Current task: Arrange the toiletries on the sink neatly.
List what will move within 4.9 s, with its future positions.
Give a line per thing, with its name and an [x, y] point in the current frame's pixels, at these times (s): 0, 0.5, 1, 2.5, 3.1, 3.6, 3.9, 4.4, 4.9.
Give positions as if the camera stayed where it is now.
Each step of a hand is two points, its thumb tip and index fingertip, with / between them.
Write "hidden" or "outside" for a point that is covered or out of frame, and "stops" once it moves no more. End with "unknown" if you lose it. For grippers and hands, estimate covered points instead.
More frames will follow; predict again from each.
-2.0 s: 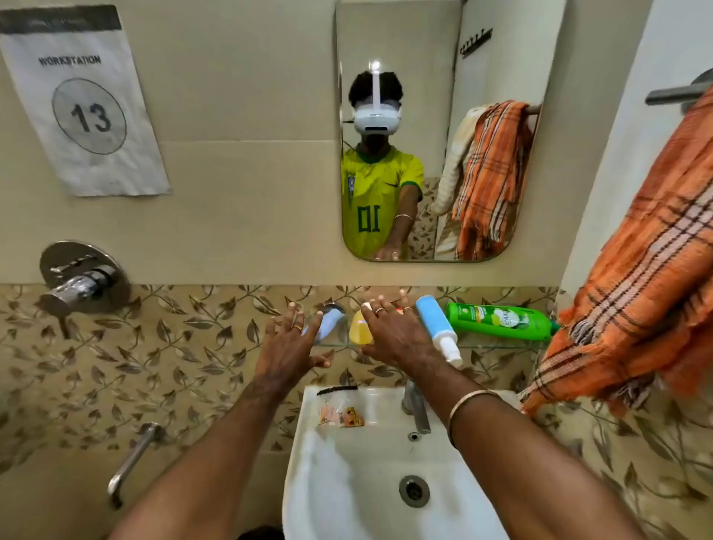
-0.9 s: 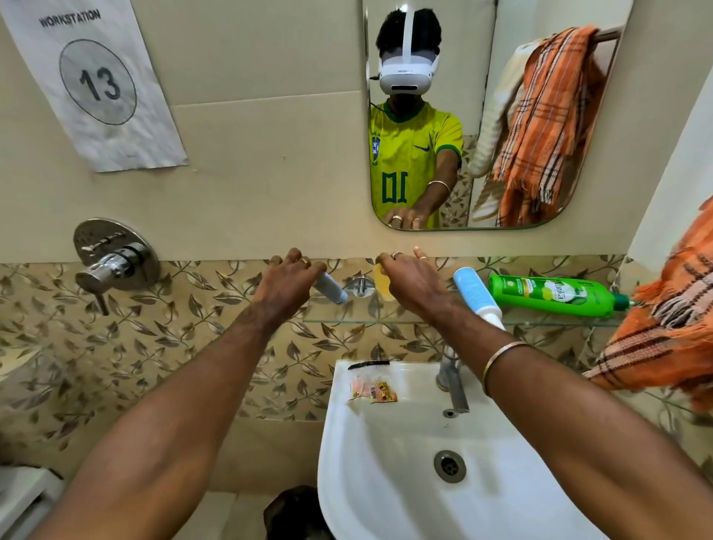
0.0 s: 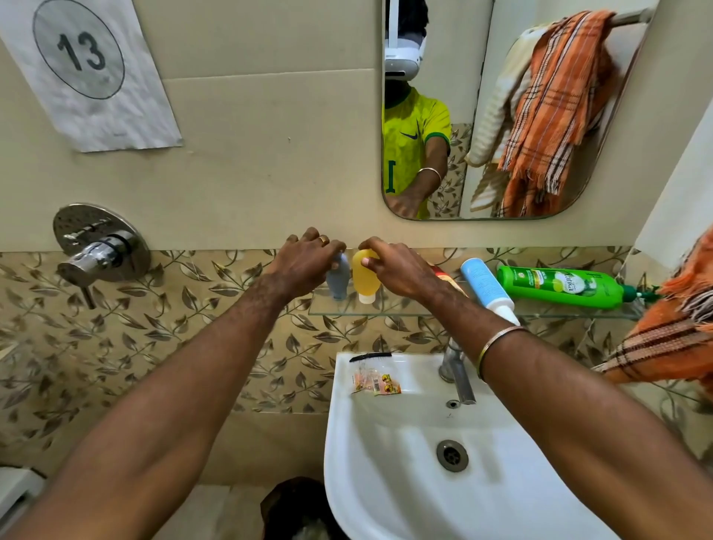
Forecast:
red shampoo bottle: [448, 281] [448, 281] [451, 293] [402, 259] stops
light blue pump bottle: [487, 287] [487, 287] [485, 291] [446, 266] stops
green pump bottle: [561, 286] [561, 286] [561, 286] [561, 286] [561, 286] [554, 284] [558, 285] [561, 279] [536, 246]
left hand: [322, 267]/[339, 240] [439, 311]/[435, 265] [461, 328]/[472, 305] [409, 229]/[411, 210] [408, 234]/[412, 211] [454, 199]/[444, 150] [514, 226]/[522, 190] [522, 301]/[520, 270] [516, 296]/[489, 272]
right hand: [361, 259]/[362, 247] [484, 247]/[462, 226] [523, 325]/[483, 289] [443, 253]/[444, 228] [437, 264]/[447, 222] [541, 292]/[518, 245] [561, 305]/[531, 262] [553, 308]/[529, 259] [536, 272]/[538, 225]

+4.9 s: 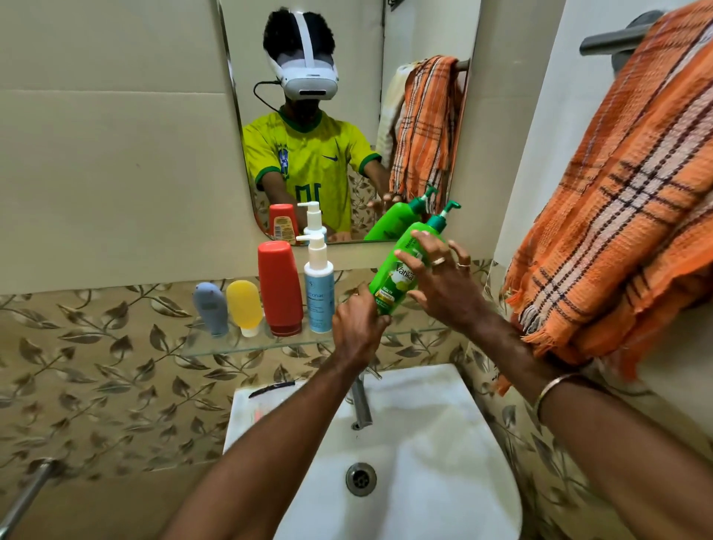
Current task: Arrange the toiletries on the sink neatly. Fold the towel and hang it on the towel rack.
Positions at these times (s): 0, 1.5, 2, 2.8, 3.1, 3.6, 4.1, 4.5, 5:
green pump bottle: [403, 267] [361, 266] [363, 275] stops
orange plaid towel: [615, 195] [615, 195] [615, 195] outside outside outside hidden hidden hidden
left hand: [394, 315]/[369, 293] [367, 317]/[332, 290] [394, 301]/[394, 279] [681, 213]/[658, 182] [558, 213]/[577, 206] [356, 371]/[422, 321] unknown
right hand: [409, 291]/[403, 247] [359, 307]/[394, 253] [397, 287]/[428, 239] outside outside [456, 358]/[537, 149] unknown

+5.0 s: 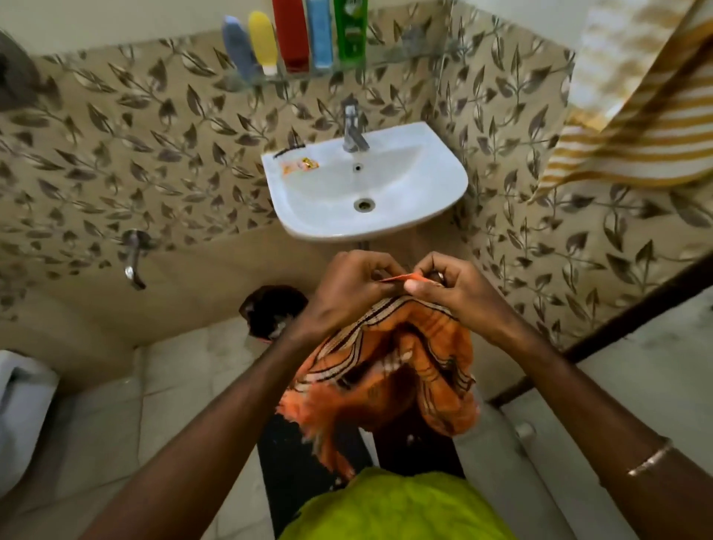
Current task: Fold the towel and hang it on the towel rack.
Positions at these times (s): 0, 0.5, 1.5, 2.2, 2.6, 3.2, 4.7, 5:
orange plaid towel: [384, 362] [408, 360] [447, 334] [404, 336] [410, 341] [413, 340] [430, 347] [423, 342]
left hand: [410, 285]/[408, 282] [445, 320]/[431, 326] [407, 311]/[403, 307] [468, 268]/[449, 265] [437, 270]/[428, 271] [437, 256]/[437, 258] [443, 268]/[446, 269] [414, 254]/[415, 250]
right hand: [406, 284]/[413, 289] [477, 285]/[479, 291] [516, 278]/[518, 289] [447, 280]/[442, 278] [456, 282]/[452, 281] [443, 281]/[448, 295] [469, 297]/[466, 318] [470, 300]/[468, 316]

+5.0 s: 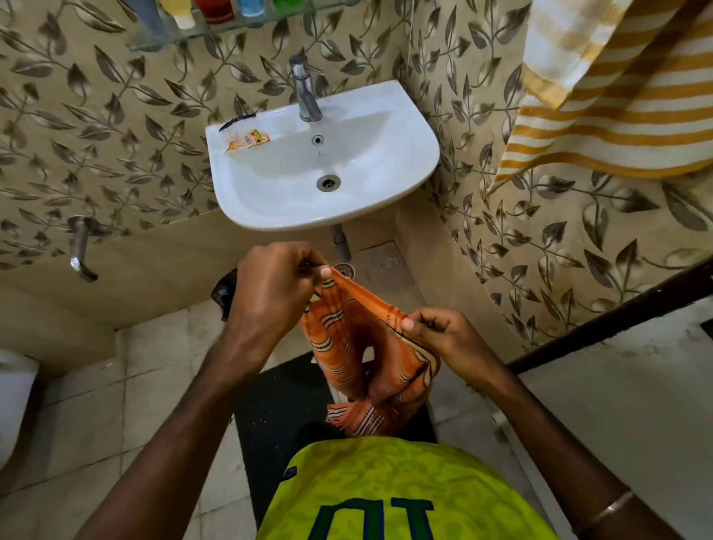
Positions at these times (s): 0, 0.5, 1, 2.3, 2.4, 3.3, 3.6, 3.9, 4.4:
orange plaid towel: [368, 351] [379, 368] [372, 361] [354, 357] [353, 353] [362, 367] [354, 363] [345, 350] [365, 370]
left hand: [326, 269]/[329, 263] [384, 311]/[395, 293] [370, 296]/[374, 299] [353, 286]/[354, 283] [343, 280]/[346, 275] [366, 301]/[371, 307] [363, 293]/[367, 302] [341, 282]/[348, 287] [366, 314]/[378, 269]
right hand: [399, 321]/[401, 335] [381, 298]/[383, 316] [393, 318]/[394, 332] [382, 326]/[382, 343] [383, 326]/[384, 345] [374, 317]/[372, 321] [383, 322]/[375, 317] [388, 316]/[384, 324] [368, 311]/[367, 321]

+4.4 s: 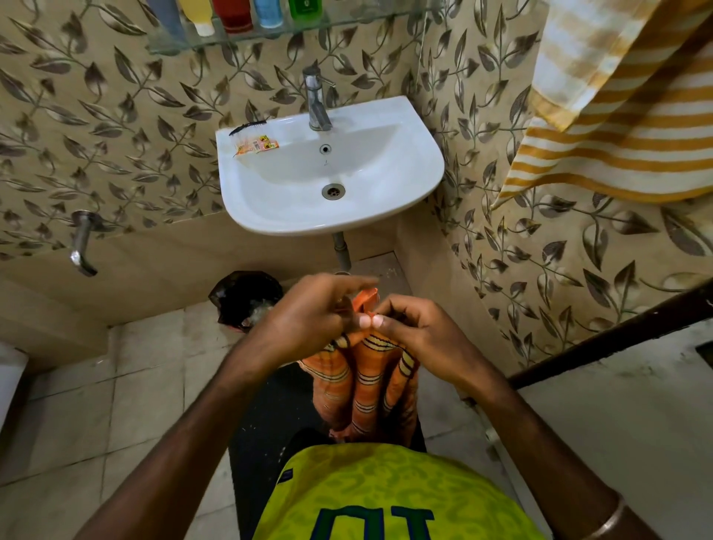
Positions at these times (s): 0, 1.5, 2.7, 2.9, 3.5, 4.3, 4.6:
left hand: [369, 320]/[383, 277] [361, 323]/[382, 300] [371, 332]/[397, 306] [375, 334]/[382, 329] [356, 309]/[360, 313] [364, 331]/[370, 326] [357, 314]/[363, 319]
right hand: [370, 318]/[370, 328] [364, 315]/[363, 321] [376, 332]/[375, 338] [375, 331]/[373, 335] [393, 350]/[390, 348] [369, 329]/[366, 330] [382, 343]/[379, 339]

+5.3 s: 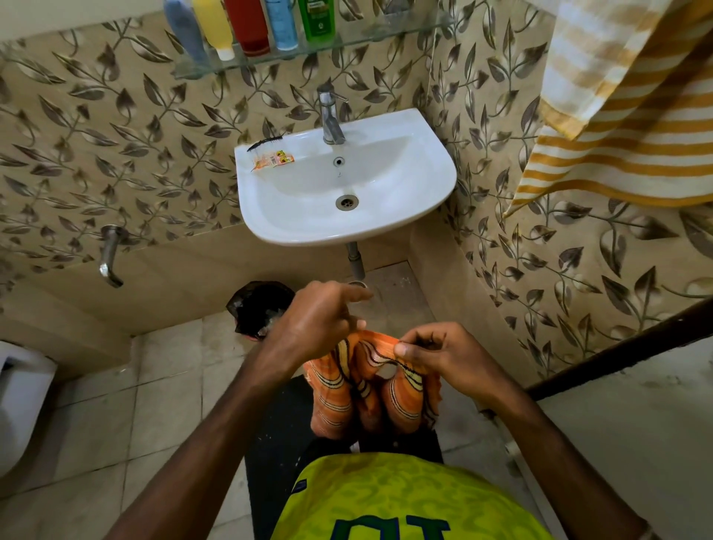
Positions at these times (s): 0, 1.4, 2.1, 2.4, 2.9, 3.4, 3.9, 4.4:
orange plaid towel: [370, 381] [373, 377] [394, 380] [385, 375] [392, 384] [393, 376] [382, 366] [393, 385]
left hand: [366, 323]/[373, 288] [368, 321]/[379, 291] [385, 328]/[389, 325] [368, 315]/[372, 318] [390, 336]/[409, 313] [375, 315]/[381, 319] [360, 304]/[370, 303] [392, 339]/[400, 334]
right hand: [396, 347]/[394, 355] [405, 338]/[401, 345] [417, 351]/[412, 349] [421, 356]/[417, 359] [398, 332]/[395, 338] [415, 340]/[410, 344] [419, 343]/[414, 350] [396, 335]/[394, 339]

